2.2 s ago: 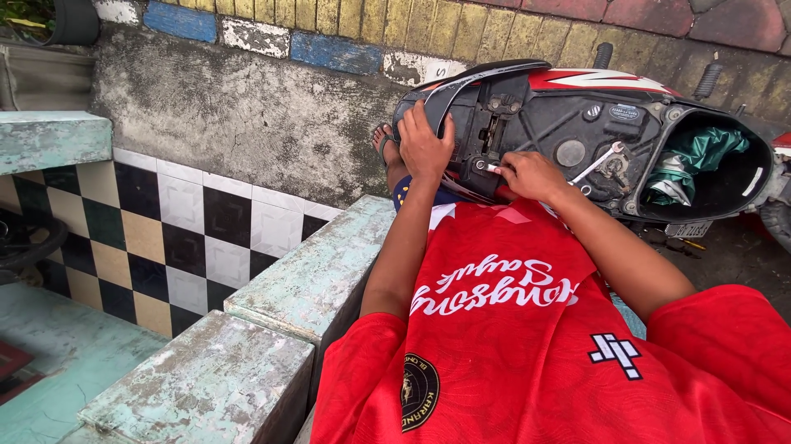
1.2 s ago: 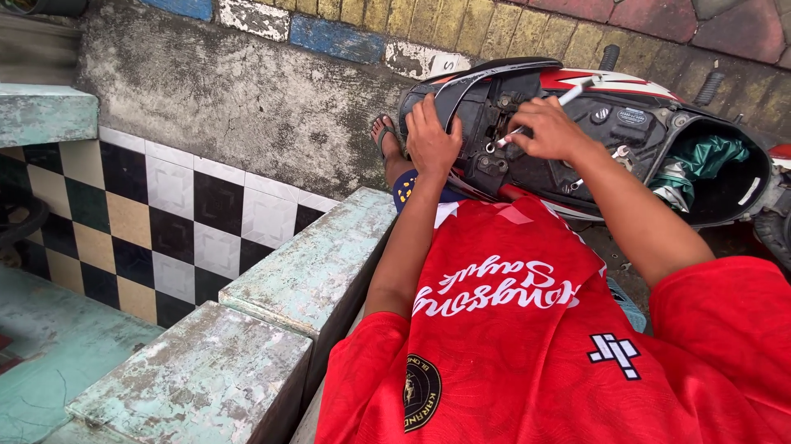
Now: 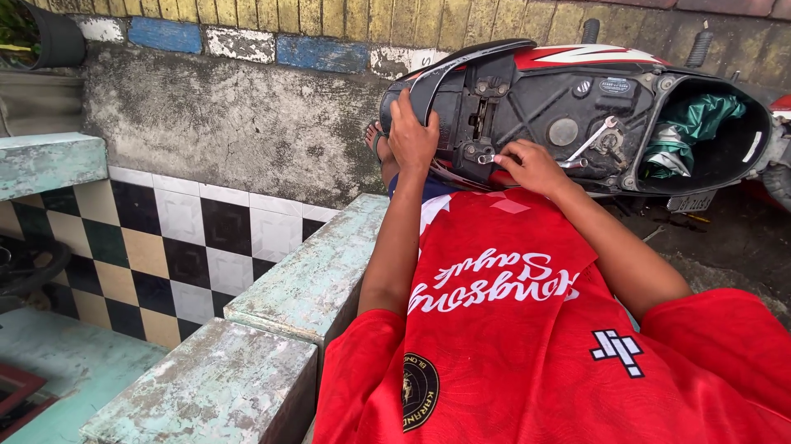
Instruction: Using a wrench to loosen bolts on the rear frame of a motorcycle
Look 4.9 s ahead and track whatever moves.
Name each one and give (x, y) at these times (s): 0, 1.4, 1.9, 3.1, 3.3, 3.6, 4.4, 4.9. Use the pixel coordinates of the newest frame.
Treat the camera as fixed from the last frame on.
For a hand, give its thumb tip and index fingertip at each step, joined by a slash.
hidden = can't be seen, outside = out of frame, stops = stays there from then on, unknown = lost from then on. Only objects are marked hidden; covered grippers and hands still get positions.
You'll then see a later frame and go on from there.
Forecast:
long silver offset ring wrench: (534, 162) (528, 145) (519, 143) (529, 145) (522, 152) (521, 161) (504, 100) (482, 96)
right hand: (497, 158)/(501, 158) (484, 142)/(486, 143) (474, 141)/(481, 150) (480, 138)/(490, 148) (472, 140)/(481, 151) (468, 154)/(478, 155) (467, 144)/(473, 146) (466, 148)/(472, 150)

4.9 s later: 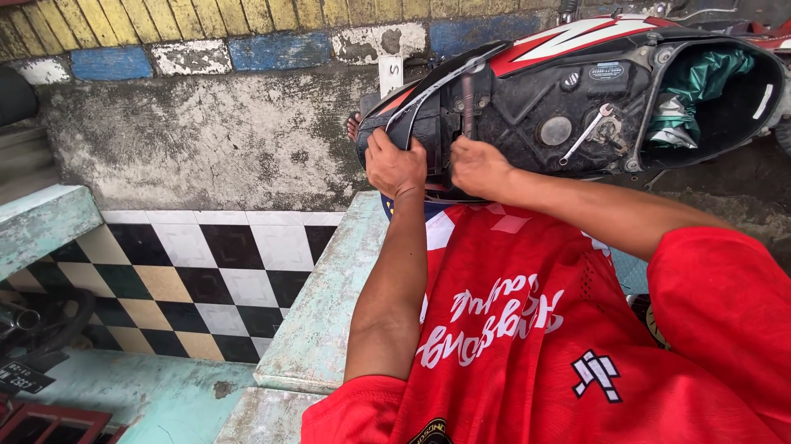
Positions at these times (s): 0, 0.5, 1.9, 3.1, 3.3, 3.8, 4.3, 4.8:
long silver offset ring wrench: (468, 111) (525, 182) (521, 183) (556, 135) (571, 146) (541, 178) (531, 176) (526, 163)
right hand: (461, 169)/(467, 169) (473, 172)/(484, 175) (464, 178)/(476, 180) (491, 153)/(504, 151) (506, 163)/(516, 162) (480, 184)/(486, 182) (472, 178)/(481, 176) (465, 175)/(472, 176)

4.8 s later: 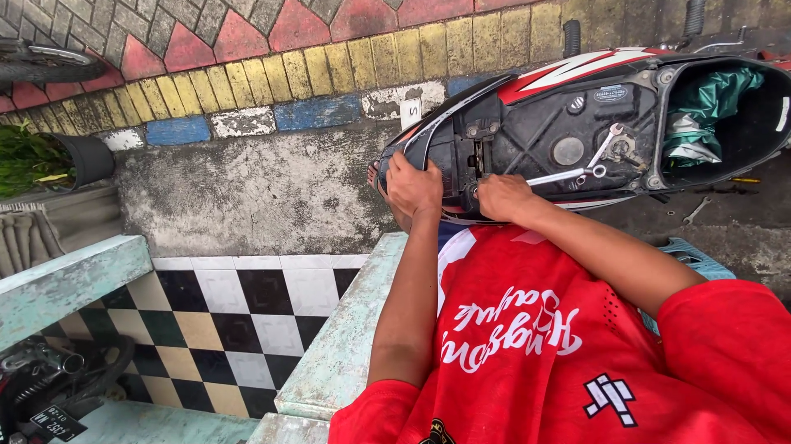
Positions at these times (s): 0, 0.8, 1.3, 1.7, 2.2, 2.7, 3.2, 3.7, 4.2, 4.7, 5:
long silver offset ring wrench: (540, 181) (552, 185) (537, 195) (538, 193) (502, 135) (534, 204) (529, 161) (524, 143) (541, 184) (537, 197) (526, 157)
right hand: (481, 196)/(488, 198) (495, 175)/(508, 179) (480, 198)/(487, 189) (478, 201)/(482, 192) (478, 193)/(478, 190) (480, 197)/(487, 189) (479, 196)/(478, 190) (478, 190)/(479, 186) (487, 198)/(490, 188) (479, 200)/(484, 190) (478, 194)/(476, 191)

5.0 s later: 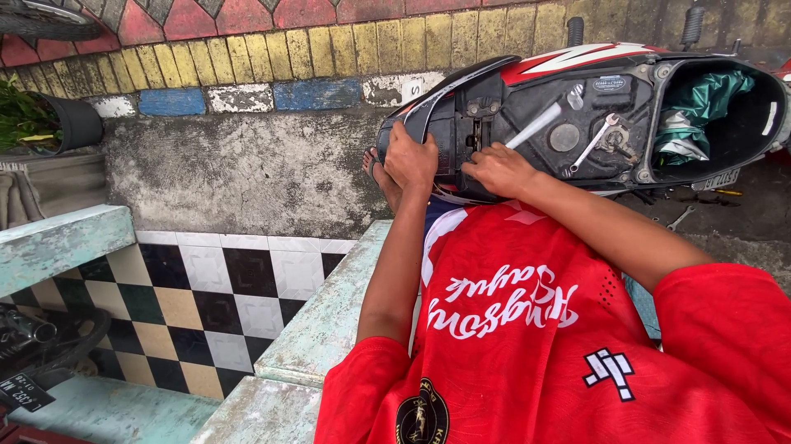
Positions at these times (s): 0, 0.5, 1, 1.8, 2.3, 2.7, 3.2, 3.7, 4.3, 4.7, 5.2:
long silver offset ring wrench: (522, 137) (532, 140) (527, 177) (510, 121) (539, 160) (523, 186) (514, 128) (538, 158) (524, 187) (524, 185) (525, 145)
right hand: (472, 172)/(471, 169) (478, 167)/(478, 157) (473, 176)/(477, 166) (471, 172)/(471, 171) (483, 168)/(483, 159) (474, 178)/(479, 168) (468, 172)/(472, 172) (481, 170)/(479, 158) (471, 179)/(480, 168) (472, 179)/(476, 168) (471, 175)/(469, 169)

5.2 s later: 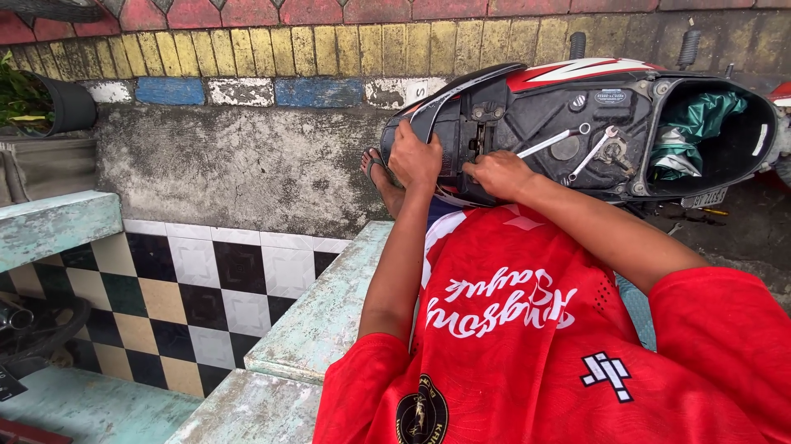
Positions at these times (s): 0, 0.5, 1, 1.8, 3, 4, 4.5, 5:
long silver offset ring wrench: (529, 150) (511, 120) (528, 171) (531, 191) (528, 176) (511, 138) (479, 122) (529, 183)
right hand: (474, 177)/(472, 171) (472, 178)/(473, 171) (472, 180)/(484, 173) (480, 184)/(483, 168) (523, 175)/(522, 176) (507, 146)/(511, 142) (481, 138)/(483, 132) (527, 185)/(523, 188)

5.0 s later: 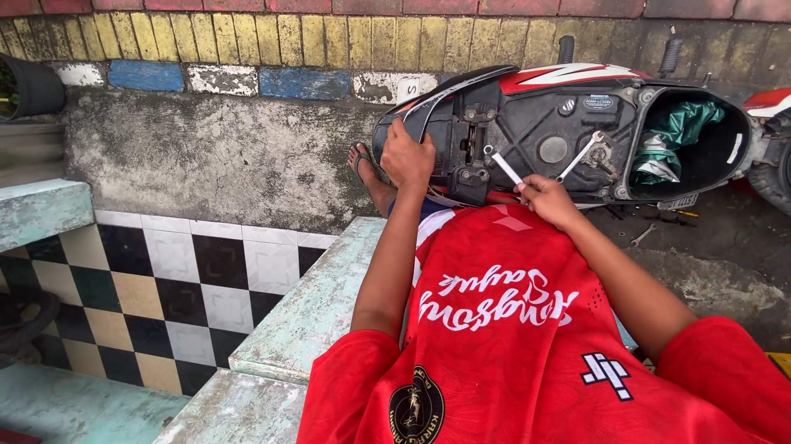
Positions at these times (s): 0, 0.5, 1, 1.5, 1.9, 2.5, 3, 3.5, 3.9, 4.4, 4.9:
long silver offset ring wrench: (522, 184) (512, 197) (515, 144) (499, 124) (494, 168) (484, 169) (484, 170) (483, 171) (483, 172) (565, 134) (639, 163)
right hand: (519, 186)/(516, 188) (510, 196)/(508, 201) (509, 153)/(512, 147) (495, 128)/(494, 124) (477, 177)/(483, 175) (471, 178)/(475, 173) (470, 179)/(474, 170) (471, 182)/(478, 175) (473, 178)/(476, 171) (550, 147)/(556, 145) (608, 174)/(609, 177)

